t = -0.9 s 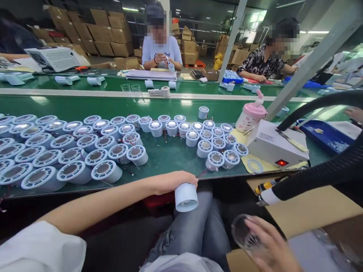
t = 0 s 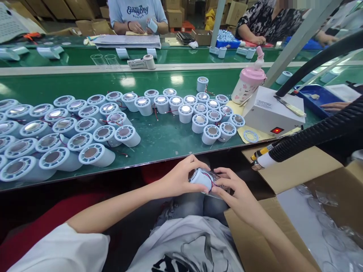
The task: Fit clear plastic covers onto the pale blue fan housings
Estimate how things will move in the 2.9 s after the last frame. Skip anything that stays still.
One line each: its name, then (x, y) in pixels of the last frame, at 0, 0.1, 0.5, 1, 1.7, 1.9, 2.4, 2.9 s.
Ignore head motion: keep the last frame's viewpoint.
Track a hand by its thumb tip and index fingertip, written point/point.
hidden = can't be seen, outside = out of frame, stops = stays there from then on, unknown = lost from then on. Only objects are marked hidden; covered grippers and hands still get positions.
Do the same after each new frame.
pale blue fan housing: (201, 180) (202, 180) (203, 187) (209, 186) (212, 188) (213, 189) (214, 190) (216, 192)
clear plastic cover: (214, 184) (215, 184) (215, 194) (216, 188) (219, 190) (219, 191) (220, 193) (225, 195)
left hand: (210, 193)/(211, 172) (211, 196)/(211, 172) (203, 210)/(213, 180) (209, 204)/(215, 172) (206, 209)/(220, 173) (205, 211)/(219, 173) (204, 213)/(219, 176) (208, 217)/(224, 180)
right hand: (212, 187)/(210, 192) (211, 187)/(209, 191) (220, 185)/(223, 198) (219, 203)/(217, 187) (225, 197)/(222, 179) (224, 194)/(222, 180) (226, 179)/(220, 184) (227, 176)/(212, 194)

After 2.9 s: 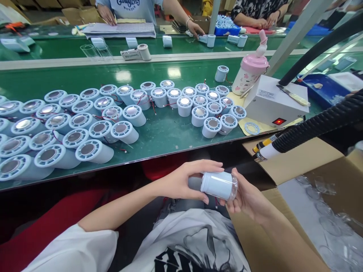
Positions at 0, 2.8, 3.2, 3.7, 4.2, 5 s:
pale blue fan housing: (217, 185) (290, 63) (290, 63) (290, 63) hidden hidden
pale blue fan housing: (199, 116) (184, 135) (199, 183) (207, 180) (234, 165) (240, 167)
clear plastic cover: hidden (270, 192) (220, 166) (216, 184) (241, 169) (249, 173)
left hand: (210, 209)/(226, 173) (186, 135)/(185, 129) (209, 177)/(209, 176) (210, 199)/(216, 169) (235, 180)/(239, 158) (237, 173)/(242, 158)
right hand: (228, 169)/(213, 186) (281, 199)/(264, 181) (220, 173)/(212, 166) (222, 174)/(223, 185) (251, 164)/(249, 173) (245, 183)/(250, 175)

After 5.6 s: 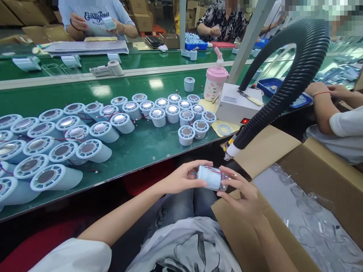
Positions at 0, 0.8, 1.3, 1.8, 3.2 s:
pale blue fan housing: (209, 178) (205, 189) (205, 196) (205, 196) (216, 170)
clear plastic cover: (219, 180) (213, 192) (213, 197) (213, 198) (222, 176)
left hand: (210, 186)/(216, 164) (200, 204)/(209, 172) (199, 220)/(215, 181) (199, 220)/(213, 179) (215, 179)/(221, 157)
right hand: (220, 191)/(221, 184) (213, 206)/(214, 186) (215, 208)/(215, 186) (217, 194)/(214, 186) (227, 170)/(220, 171)

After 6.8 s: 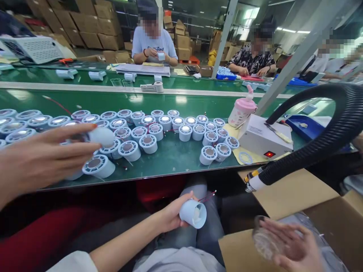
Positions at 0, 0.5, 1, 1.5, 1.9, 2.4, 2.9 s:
pale blue fan housing: (193, 214) (194, 218) (201, 211) (205, 211) (205, 217) (206, 221) (204, 222)
clear plastic cover: hidden (214, 206) (210, 216) (213, 214) (214, 220) (214, 222) (214, 226)
left hand: (195, 191)/(197, 205) (205, 212)/(205, 211) (203, 231)/(211, 198) (203, 231)/(211, 195) (200, 246)/(212, 199) (199, 250)/(213, 202) (196, 253)/(211, 204)

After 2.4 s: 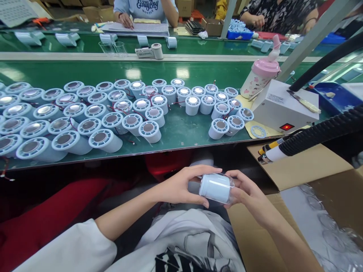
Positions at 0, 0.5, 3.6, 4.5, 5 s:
pale blue fan housing: (150, 131) (150, 131) (163, 159) (206, 177) (206, 180)
left hand: (209, 212)/(224, 171) (207, 214)/(221, 174) (161, 145)/(168, 150) (207, 196)/(214, 165) (205, 201)/(213, 163)
right hand: (228, 186)/(224, 178) (228, 173)/(217, 188) unknown

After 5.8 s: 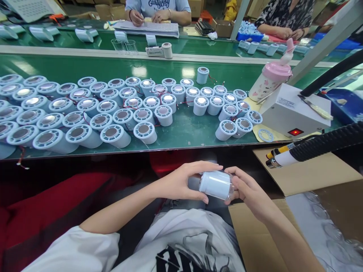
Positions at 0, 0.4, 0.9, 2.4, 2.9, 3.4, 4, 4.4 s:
pale blue fan housing: (215, 184) (216, 185) (216, 178) hidden (230, 63) stops
clear plastic cover: (223, 187) (225, 188) (225, 180) hidden (229, 68) stops
pale blue fan housing: (163, 115) (163, 115) (163, 115) (163, 115) (167, 120) (172, 126) (200, 175) (209, 177)
clear plastic cover: hidden hidden hidden hidden hidden (244, 190) (218, 177) (219, 181)
left hand: (210, 205)/(223, 168) (209, 206)/(225, 169) (212, 197)/(221, 165) unknown
right hand: (228, 175)/(223, 176) (228, 168)/(220, 183) (236, 172)/(218, 175) unknown

